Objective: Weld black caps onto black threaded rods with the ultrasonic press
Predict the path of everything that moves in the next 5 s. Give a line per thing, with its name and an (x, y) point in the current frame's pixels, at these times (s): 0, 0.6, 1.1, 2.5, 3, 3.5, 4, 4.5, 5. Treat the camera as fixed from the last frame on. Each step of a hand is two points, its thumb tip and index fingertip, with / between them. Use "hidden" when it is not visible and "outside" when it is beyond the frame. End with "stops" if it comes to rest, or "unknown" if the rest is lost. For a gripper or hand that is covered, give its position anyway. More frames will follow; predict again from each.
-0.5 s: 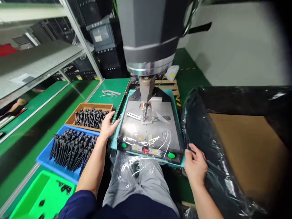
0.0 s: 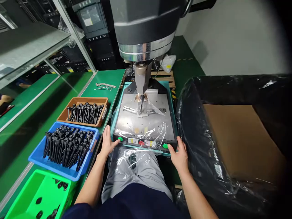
clear plastic film sheet: (141, 137) (141, 137) (141, 137) (147, 126) (149, 123) (139, 135) stops
black threaded rod: (142, 104) (142, 104) (142, 104) (142, 103) (143, 102) (184, 140) (159, 153) (140, 155) (133, 161)
left hand: (119, 139)/(109, 126) (120, 136)/(111, 123) (116, 136)/(110, 123) (156, 157)/(160, 145) (154, 149)/(158, 140) (162, 155)/(170, 141) (157, 158)/(155, 147) (136, 160)/(133, 145) (125, 150)/(124, 144)
right hand: (169, 144)/(177, 136) (169, 146)/(176, 136) (170, 147)/(175, 137) (145, 104)/(145, 98) (146, 99)/(144, 96) (183, 139)/(180, 129) (157, 153)/(160, 148) (140, 153)/(135, 151) (131, 163)/(135, 159)

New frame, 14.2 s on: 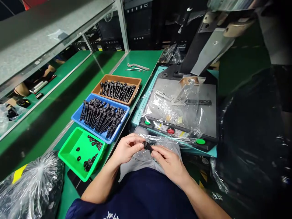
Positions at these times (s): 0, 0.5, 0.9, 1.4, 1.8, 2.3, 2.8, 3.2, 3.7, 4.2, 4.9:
clear plastic film sheet: (171, 119) (171, 119) (171, 119) (171, 119) (171, 119) (170, 119) (170, 118) (176, 115) (185, 112) (185, 112) (181, 117)
black threaded rod: (152, 150) (154, 148) (156, 150) (171, 149) (189, 154) (229, 165) (202, 150) (204, 123) (206, 86) (199, 86) (191, 87)
small black cap: (146, 144) (148, 143) (152, 144) (168, 143) (187, 145) (231, 155) (202, 144) (203, 117) (205, 82) (200, 80) (194, 78)
left hand: (144, 145)/(146, 141) (147, 145)/(148, 140) (151, 147)/(153, 142) (168, 148)/(173, 140) (184, 151)/(194, 140) (214, 154)/(214, 136) (198, 136)/(206, 133) (206, 142)/(235, 135) (213, 136)/(240, 131) (215, 129)/(241, 125) (212, 131)/(225, 126)
right hand: (153, 151)/(148, 149) (157, 150)/(150, 146) (156, 151)/(153, 151) (166, 150)/(165, 152) (184, 150)/(178, 151) (230, 156)/(218, 148) (205, 141)/(193, 141) (188, 107)/(184, 107) (197, 82)/(197, 79) unknown

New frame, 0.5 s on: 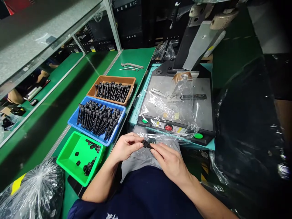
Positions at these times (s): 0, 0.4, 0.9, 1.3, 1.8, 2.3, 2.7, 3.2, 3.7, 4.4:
clear plastic film sheet: (169, 116) (169, 116) (169, 116) (169, 116) (167, 116) (167, 115) (172, 112) (180, 108) (180, 109) (178, 114)
black threaded rod: (151, 148) (154, 149) (167, 148) (186, 151) (226, 158) (200, 145) (199, 118) (198, 81) (191, 82) (183, 83)
small black cap: (145, 143) (149, 144) (164, 142) (183, 142) (227, 148) (199, 139) (198, 113) (197, 77) (192, 76) (186, 74)
left hand: (144, 145)/(145, 140) (148, 147)/(150, 141) (164, 147)/(169, 138) (180, 148)/(189, 137) (211, 149)/(209, 131) (194, 132)/(201, 128) (202, 137)/(228, 129) (208, 131)/(233, 124) (209, 123)/(234, 118) (207, 126)/(219, 120)
right hand: (154, 150)/(147, 145) (154, 150)/(150, 150) (163, 149)/(162, 151) (180, 147)/(176, 149) (226, 149)/(215, 142) (202, 136)/(190, 136) (182, 104)/(179, 104) (189, 78)/(189, 74) unknown

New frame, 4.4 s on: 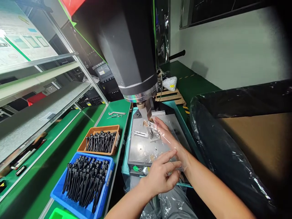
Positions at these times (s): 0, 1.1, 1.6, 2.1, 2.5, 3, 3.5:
clear plastic film sheet: (162, 155) (160, 165) (161, 155) (163, 151) (165, 152) (170, 151) (168, 150)
left hand: (178, 173)/(183, 164) (139, 132)/(137, 128) (133, 123)/(131, 122) (129, 110)/(127, 113) (135, 111)/(132, 114) (138, 121)/(137, 118) (136, 121)/(135, 120)
right hand: (154, 124)/(154, 119) (176, 129)/(179, 127) (181, 110)/(186, 110) unknown

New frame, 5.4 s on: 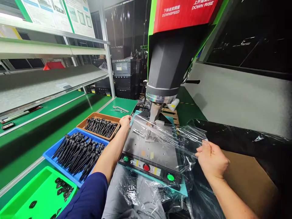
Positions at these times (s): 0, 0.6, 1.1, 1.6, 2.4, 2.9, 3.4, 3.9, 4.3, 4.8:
clear plastic film sheet: (157, 155) (157, 159) (156, 161) (156, 156) (155, 156) (155, 155) (154, 157) (153, 160) stops
left hand: (129, 113)/(129, 114) (134, 117)/(135, 120) (135, 115)/(133, 118) unknown
right hand: (203, 141)/(200, 141) (201, 136)/(199, 141) (197, 134)/(196, 139) (195, 126)/(193, 130) (187, 128)/(189, 132) (190, 122)/(192, 126) (189, 158)/(189, 157) (175, 180)/(189, 177) (173, 177)/(186, 175) (177, 182)/(187, 179)

